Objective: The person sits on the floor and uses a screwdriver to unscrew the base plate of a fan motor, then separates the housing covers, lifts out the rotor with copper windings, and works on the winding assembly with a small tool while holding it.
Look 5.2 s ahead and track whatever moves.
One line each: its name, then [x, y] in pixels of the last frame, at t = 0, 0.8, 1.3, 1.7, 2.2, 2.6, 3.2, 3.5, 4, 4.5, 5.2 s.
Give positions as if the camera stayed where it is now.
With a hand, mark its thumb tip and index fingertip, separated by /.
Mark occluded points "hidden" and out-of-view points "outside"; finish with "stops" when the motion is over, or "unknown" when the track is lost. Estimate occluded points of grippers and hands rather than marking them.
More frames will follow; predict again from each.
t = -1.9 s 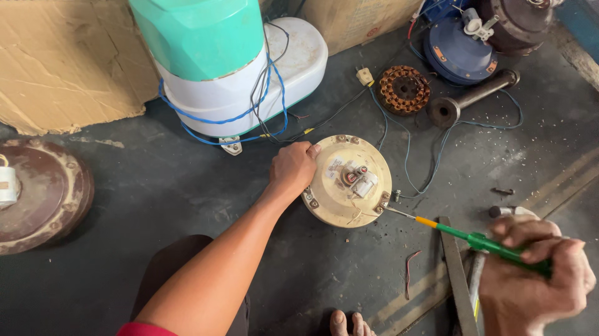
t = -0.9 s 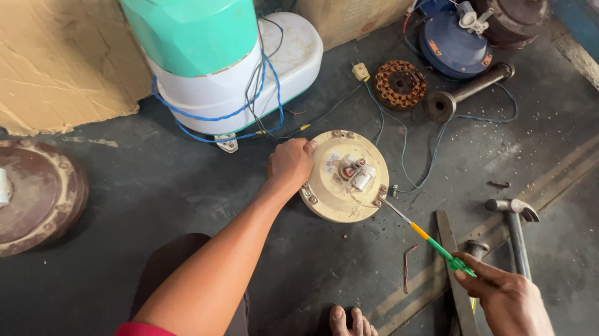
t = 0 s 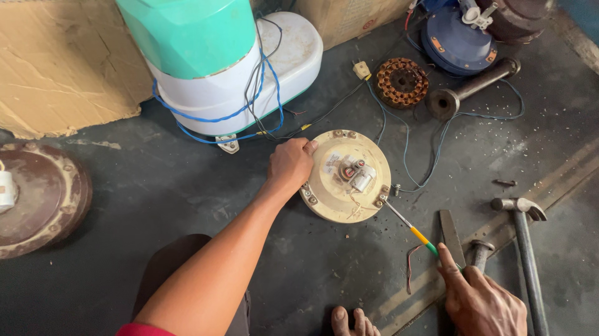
green-handled screwdriver: [429, 245] [405, 183] [385, 188] [383, 191] [375, 205] [370, 206] [392, 188] [416, 184] [479, 204] [460, 212] [445, 188]
left hand: [314, 141]/[310, 153] [314, 143]/[309, 153] [314, 142]/[310, 152] [314, 142]/[309, 153] [314, 142]/[310, 151] [315, 142]/[310, 152] [314, 142]/[310, 151] [308, 152]/[313, 136] [285, 172]/[289, 171] [310, 153]/[303, 157] [311, 152]/[304, 155]
right hand: [447, 280]/[438, 242] [396, 207]/[396, 195] [387, 201]/[387, 188] [389, 201]/[385, 187] [392, 212]/[380, 190] [400, 202]/[381, 191] [394, 190]/[389, 177] [409, 204]/[414, 195] [505, 232]/[526, 220] [488, 226]/[522, 238] [475, 197]/[485, 187]

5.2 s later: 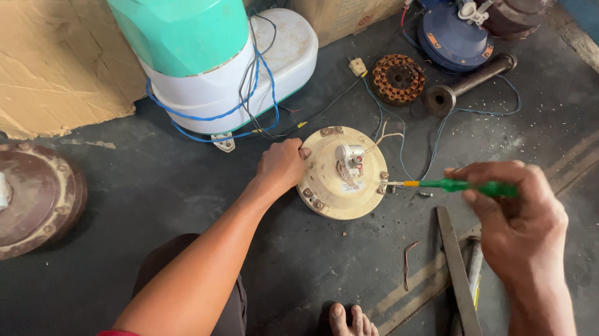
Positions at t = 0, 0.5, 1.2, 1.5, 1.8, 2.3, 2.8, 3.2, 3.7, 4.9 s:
green-handled screwdriver: [442, 185] [437, 188] [434, 178] [417, 177] [427, 175] [417, 174] [405, 180] [416, 171] [414, 167] [432, 165]
cream fan motor: [343, 173] [342, 173] [342, 173] [341, 172] [344, 171] [334, 168] [332, 168] [324, 175] [315, 186] [327, 173]
left hand: [308, 150]/[301, 153] [308, 151]/[300, 153] [311, 143]/[301, 151] [313, 140]/[306, 148] [312, 143]/[308, 150] [305, 142]/[300, 149] [302, 138]/[297, 142] [286, 150]/[283, 152] [272, 158]/[270, 161] [284, 146]/[281, 149]
right hand: [472, 194]/[481, 183] [462, 192]/[472, 181] [524, 138]/[487, 171] [478, 138]/[487, 174] [459, 136]/[470, 151] [430, 164]/[433, 165] [409, 172]/[418, 150] [422, 172]/[416, 153] [409, 162]/[424, 138] [446, 160]/[469, 123]

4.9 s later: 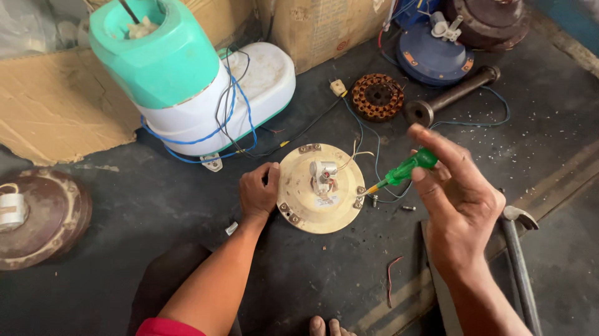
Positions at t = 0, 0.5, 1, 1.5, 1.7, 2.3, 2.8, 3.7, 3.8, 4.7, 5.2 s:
green-handled screwdriver: [394, 177] [395, 180] [396, 181] [398, 173] [396, 172] [390, 178] [400, 177] [399, 173] [399, 175] [420, 229] [428, 250]
left hand: [276, 163]/[276, 166] [271, 165]/[273, 169] [304, 239]/[272, 171] [304, 238]/[282, 166] [302, 232]/[280, 164] [315, 246]/[272, 173] stops
right hand: [407, 173]/[425, 136] [406, 172]/[425, 150] [410, 162]/[438, 148] [409, 151]/[441, 129] [425, 153]/[446, 134] [404, 170]/[421, 154] [417, 162]/[441, 140] [431, 165]/[450, 142] [426, 166]/[441, 149] [366, 192]/[371, 191] [365, 195]/[371, 198]

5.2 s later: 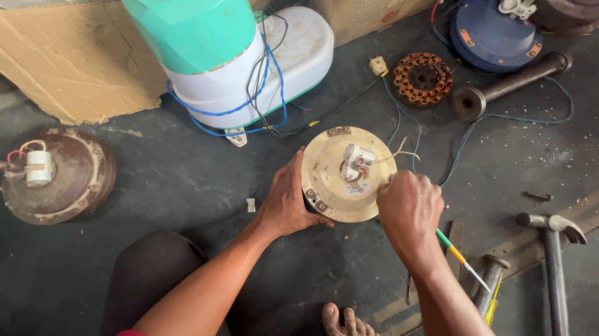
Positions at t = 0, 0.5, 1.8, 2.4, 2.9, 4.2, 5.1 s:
green-handled screwdriver: [453, 250] hidden [437, 187] [453, 278] [409, 259] [397, 234] [396, 227]
white capacitor with bracket and wires: [358, 157] [358, 157] [358, 157] [358, 157] [358, 157] [344, 168] [344, 167]
small metal screw: hidden [417, 195] hidden [428, 176] stops
left hand: [332, 228]/[298, 150] [333, 228]/[299, 150] [335, 225]/[304, 148] [334, 211]/[301, 141] [347, 183]/[324, 131] [346, 181]/[349, 152] [346, 181]/[348, 151]
right hand: [392, 186]/[397, 190] [430, 190]/[434, 188] [419, 190]/[411, 162] [465, 306]/[476, 280] [421, 291]/[431, 268] [404, 264]/[412, 243] [419, 258]/[417, 240]

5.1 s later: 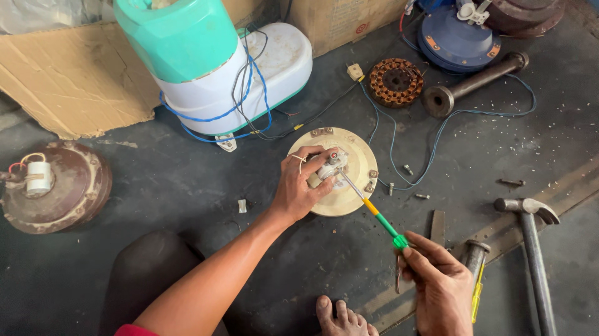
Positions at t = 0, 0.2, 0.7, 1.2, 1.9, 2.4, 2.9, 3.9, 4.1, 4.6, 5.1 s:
green-handled screwdriver: [385, 223] [382, 225] [377, 226] [374, 231] [373, 233] [373, 231] [372, 232] [370, 234] [371, 234] [371, 234] [374, 231]
left hand: [333, 181]/[334, 152] [333, 181]/[334, 153] [331, 181]/[317, 145] [327, 182]/[315, 152] [329, 183]/[323, 153] [329, 183]/[325, 155] stops
right hand: [408, 251]/[406, 235] [414, 251]/[403, 244] [408, 248]/[396, 243] [402, 259]/[390, 252] [400, 255]/[384, 254] [403, 255]/[387, 257] [398, 257]/[384, 258] [397, 261]/[380, 258] [397, 261]/[382, 258] [399, 260]/[377, 257] [399, 257]/[394, 244]

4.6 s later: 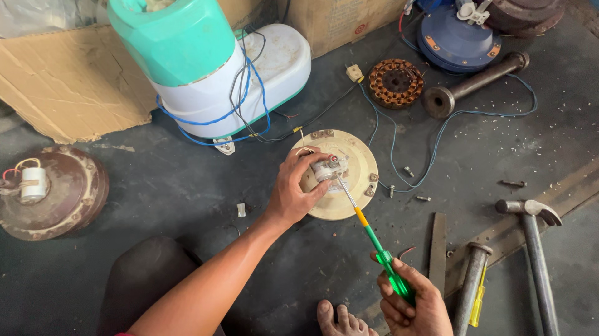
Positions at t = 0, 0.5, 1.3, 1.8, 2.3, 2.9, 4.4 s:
green-handled screwdriver: [372, 236] [375, 232] [369, 238] [370, 238] [364, 241] [359, 152] [437, 229]
white capacitor with bracket and wires: [324, 170] [324, 170] [324, 169] [324, 170] [325, 170] [324, 164] [421, 235]
left hand: [329, 185]/[326, 158] [329, 184]/[326, 158] [327, 184]/[326, 158] [329, 185]/[327, 158] [329, 184]/[327, 157] [323, 181]/[322, 142] unknown
right hand: [400, 262]/[378, 259] [400, 259]/[395, 246] [393, 260]/[371, 259] [390, 265]/[379, 254] [381, 264]/[363, 257] [342, 183]/[348, 161] [412, 251]/[419, 243]

